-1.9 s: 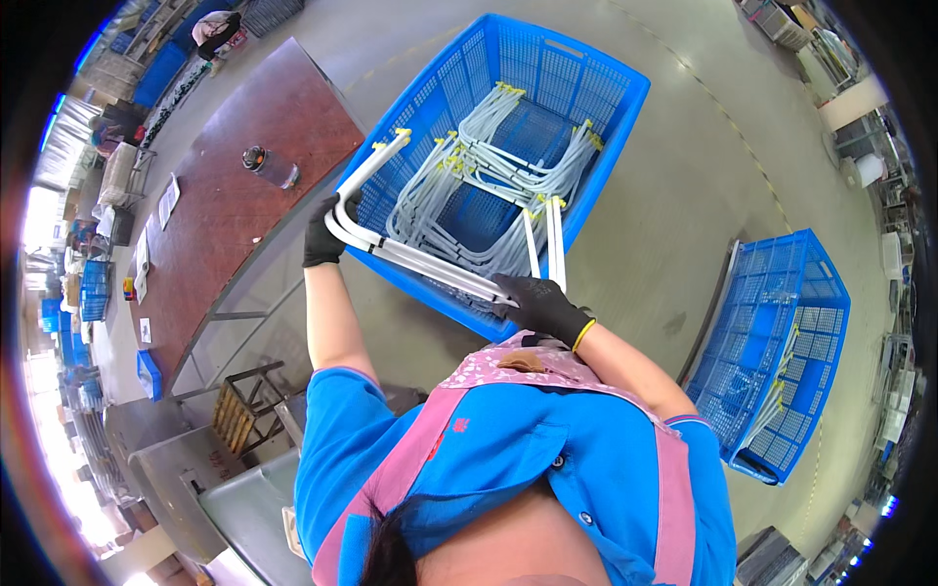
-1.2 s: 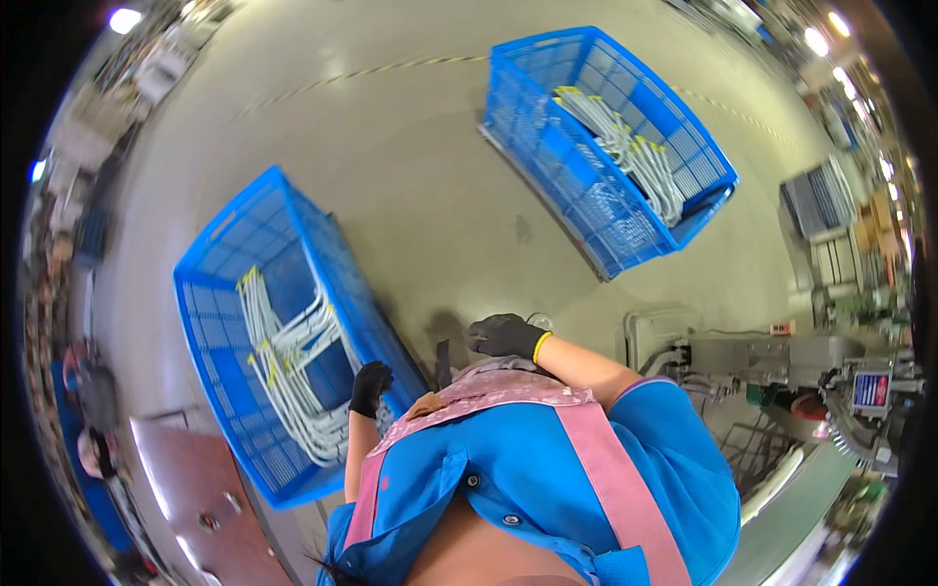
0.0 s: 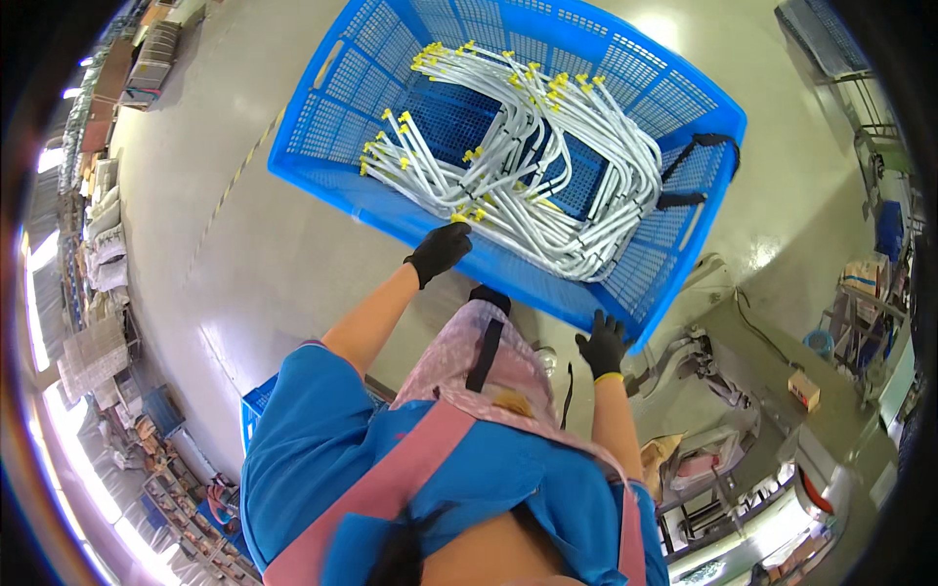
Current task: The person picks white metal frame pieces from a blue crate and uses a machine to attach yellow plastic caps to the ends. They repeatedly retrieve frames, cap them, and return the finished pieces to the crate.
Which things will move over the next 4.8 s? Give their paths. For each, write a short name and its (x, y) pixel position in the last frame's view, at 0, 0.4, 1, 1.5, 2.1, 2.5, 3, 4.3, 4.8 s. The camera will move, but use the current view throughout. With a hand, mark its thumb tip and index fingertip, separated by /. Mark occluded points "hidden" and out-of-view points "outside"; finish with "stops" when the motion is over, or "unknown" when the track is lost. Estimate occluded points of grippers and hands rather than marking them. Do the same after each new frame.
bunch of three white U-shaped frames with yellow caps: (501, 149) (503, 145) (511, 143) (460, 73) (438, 352) (624, 496) (553, 528) (606, 559) (620, 566)
left hand: (468, 243)/(466, 232) (474, 211)/(457, 185) (469, 203)/(470, 184) (427, 144)/(434, 133) (451, 523)/(430, 412) outside/(570, 534) (490, 533)/(476, 503) (560, 560)/(570, 546) (593, 578)/(607, 554)
right hand: (581, 340)/(599, 311) (590, 357)/(590, 334) (587, 361)/(588, 337) (579, 344)/(585, 329) (599, 337)/(592, 312) (802, 479)/(768, 440) outside (564, 584)/(554, 580) (559, 581)/(552, 570)

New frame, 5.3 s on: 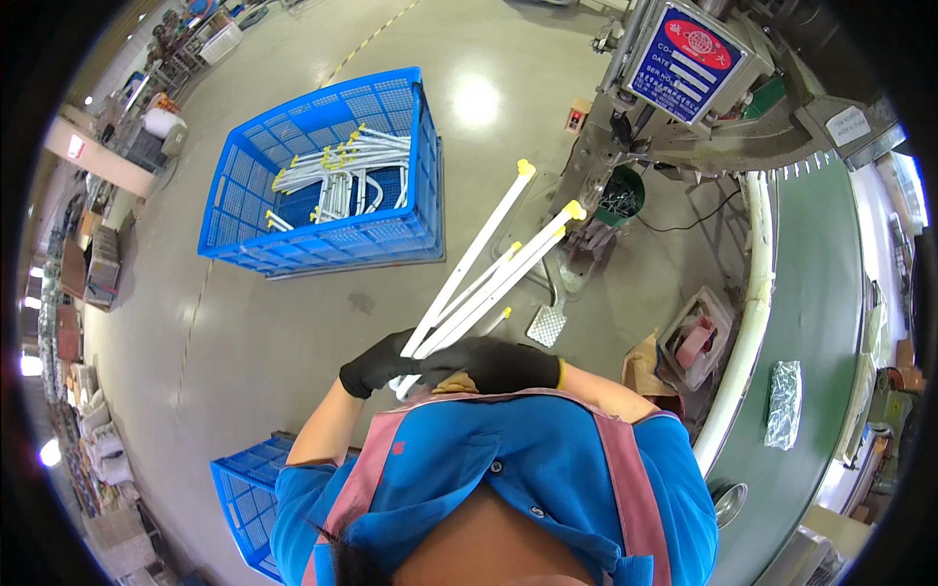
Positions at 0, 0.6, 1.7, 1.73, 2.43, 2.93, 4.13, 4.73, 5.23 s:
bunch of three white U-shaped frames with yellow caps: (469, 305) (501, 294) (507, 261) (507, 261) (498, 269) (508, 270) (521, 259) (512, 268) (517, 275)
left hand: (432, 369)/(442, 336) (422, 347)/(439, 327) (444, 316)/(461, 293) (445, 315)/(461, 293) (440, 313)/(455, 302) (450, 321)/(462, 305) (449, 312)/(448, 318) (452, 322)/(453, 321) (456, 327)/(460, 327)
right hand: (448, 380)/(430, 374) (615, 196)/(601, 195) (605, 173)/(614, 174) (605, 173)/(613, 173) (599, 164)/(612, 139) (596, 164)/(597, 170) (583, 184)/(586, 180) (578, 178)/(576, 178) (581, 176)/(579, 186)

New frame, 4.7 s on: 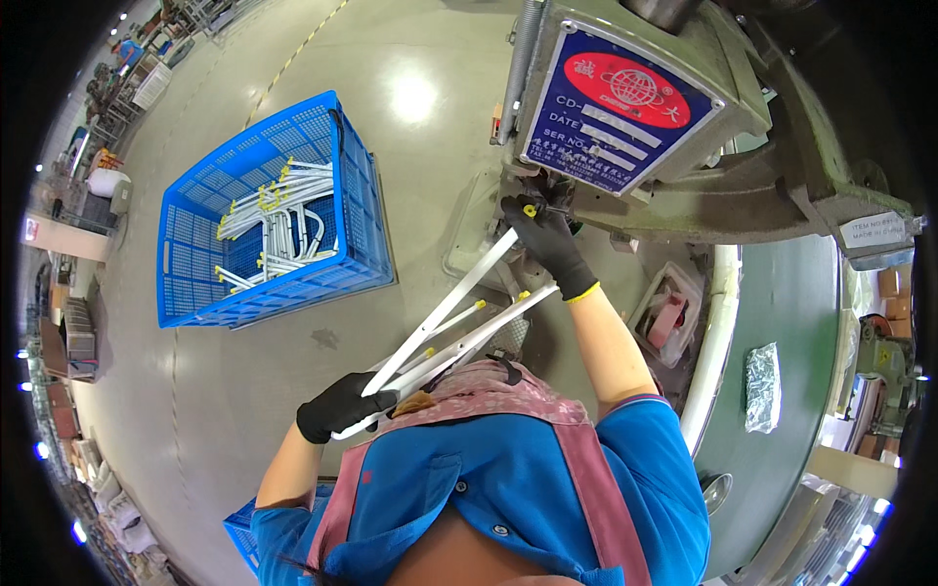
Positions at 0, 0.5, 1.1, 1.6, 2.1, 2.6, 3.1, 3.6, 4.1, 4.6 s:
bunch of three white U-shaped frames with yellow caps: (444, 330) (452, 333) (453, 323) (447, 326) (442, 321) (424, 320) (422, 318) (423, 323) (423, 328) (430, 323)
left hand: (394, 396)/(398, 388) (401, 396)/(407, 389) (403, 386)/(415, 377) (401, 382)/(411, 377) (395, 381)/(406, 369) (375, 377)/(389, 362) (380, 373)/(392, 360) (373, 390)/(389, 378) (371, 398)/(389, 381) (371, 402)/(385, 378)
right hand: (505, 211)/(504, 209) (507, 208)/(508, 217) (567, 257)/(571, 242) (570, 270)/(583, 280) (577, 242)/(578, 231) (540, 202)/(549, 197) (542, 203)/(546, 187) (535, 197)/(539, 186) (539, 254)/(546, 246) (551, 248)/(550, 243)

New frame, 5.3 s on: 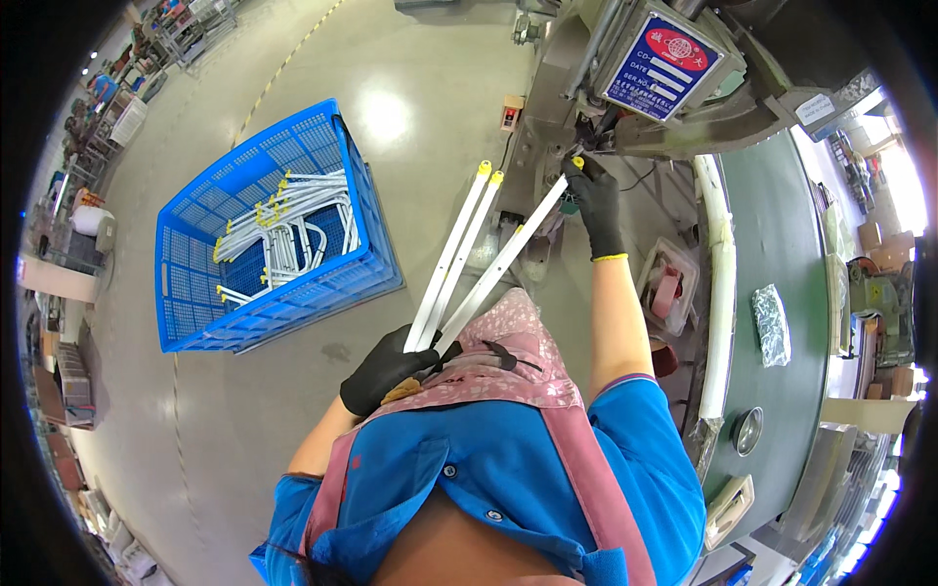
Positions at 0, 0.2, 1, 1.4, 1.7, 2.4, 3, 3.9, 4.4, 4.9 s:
bunch of three white U-shaped frames with yellow caps: (465, 281) (460, 279) (468, 277) (453, 258) (469, 236) (584, 260) (586, 265) (517, 295) (502, 293) (509, 294)
left hand: (435, 360)/(439, 335) (428, 362)/(434, 341) (436, 363)/(440, 343) (443, 326)/(444, 287) (483, 249)/(473, 203) (430, 305)/(493, 256) (542, 294)/(542, 278) (480, 373)/(481, 346) (467, 366)/(468, 357) (473, 370)/(477, 365)
right hand: (568, 164)/(567, 159) (566, 168)/(566, 162) (566, 236)/(555, 238) (548, 285)/(535, 296) (533, 335)/(492, 366) (692, 246)/(667, 223) (530, 304)/(511, 305) (581, 178)/(582, 163) (567, 168)/(560, 159) (570, 175)/(569, 164)

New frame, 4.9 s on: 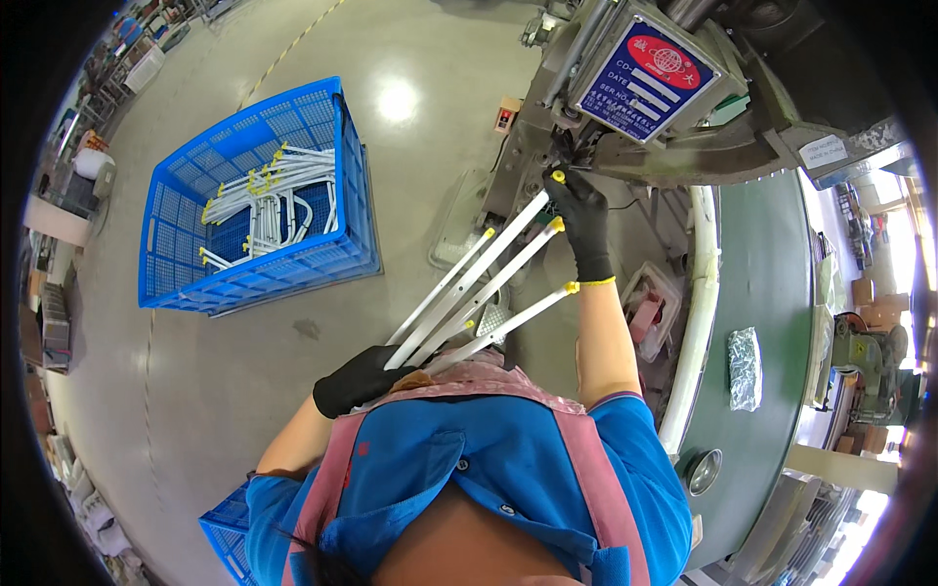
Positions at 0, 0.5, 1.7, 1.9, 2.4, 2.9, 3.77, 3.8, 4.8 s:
bunch of three white U-shaped frames with yellow caps: (466, 300) (466, 302) (455, 306) (457, 305) (456, 297) (455, 303) (455, 293) (455, 293) (434, 278)
left hand: (418, 372)/(424, 367) (424, 371)/(430, 369) (404, 363)/(417, 350) (404, 359)/(417, 348) (396, 349)/(408, 345) (399, 350)/(415, 347) (400, 347)/(413, 336) (400, 347)/(413, 336) (385, 333)/(401, 327)
right hand: (550, 187)/(552, 175) (538, 172)/(542, 157) (543, 170)/(538, 172) (542, 172)/(540, 171) (533, 179)/(532, 184) (560, 217)/(561, 210) (580, 200)/(574, 193) (584, 200)/(577, 193) (549, 173)/(554, 171)

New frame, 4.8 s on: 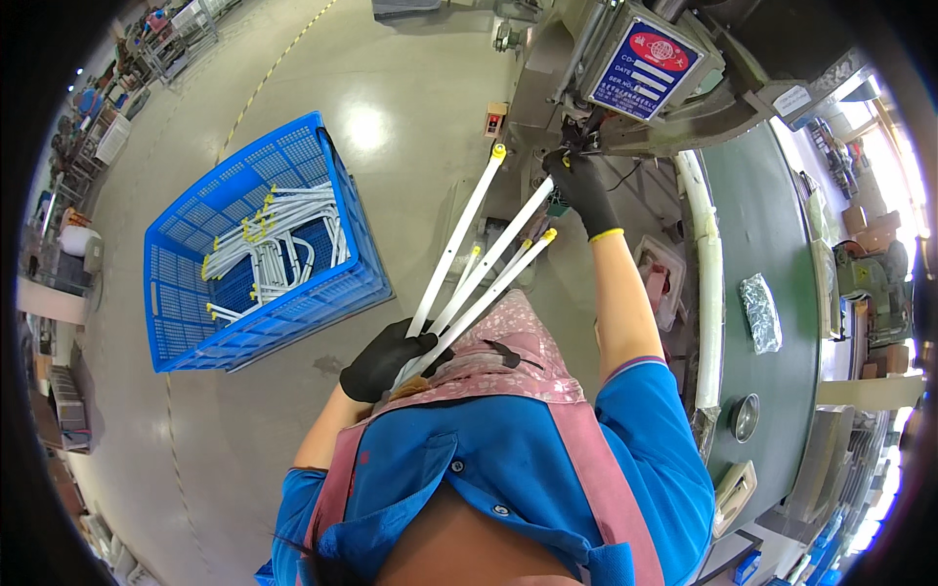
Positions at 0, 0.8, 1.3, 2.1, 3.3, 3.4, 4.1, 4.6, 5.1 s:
bunch of three white U-shaped frames with yellow caps: (466, 283) (468, 292) (472, 290) (457, 282) (464, 289) (465, 290) (410, 312) (459, 466) outside
left hand: (433, 342)/(445, 335) (437, 376)/(446, 358) (433, 375)/(443, 352) (428, 359)/(438, 342) (440, 365)/(443, 346) (441, 364)/(444, 346) (422, 329)/(417, 292) (480, 494)/(444, 449) outside
right hand: (550, 165)/(553, 163) (555, 201)/(549, 202) (562, 207)/(559, 210) (552, 168)/(553, 164) (552, 216)/(549, 218) (553, 221)/(549, 224) (531, 289)/(523, 299) (555, 468)/(503, 473) (494, 537)/(482, 531)

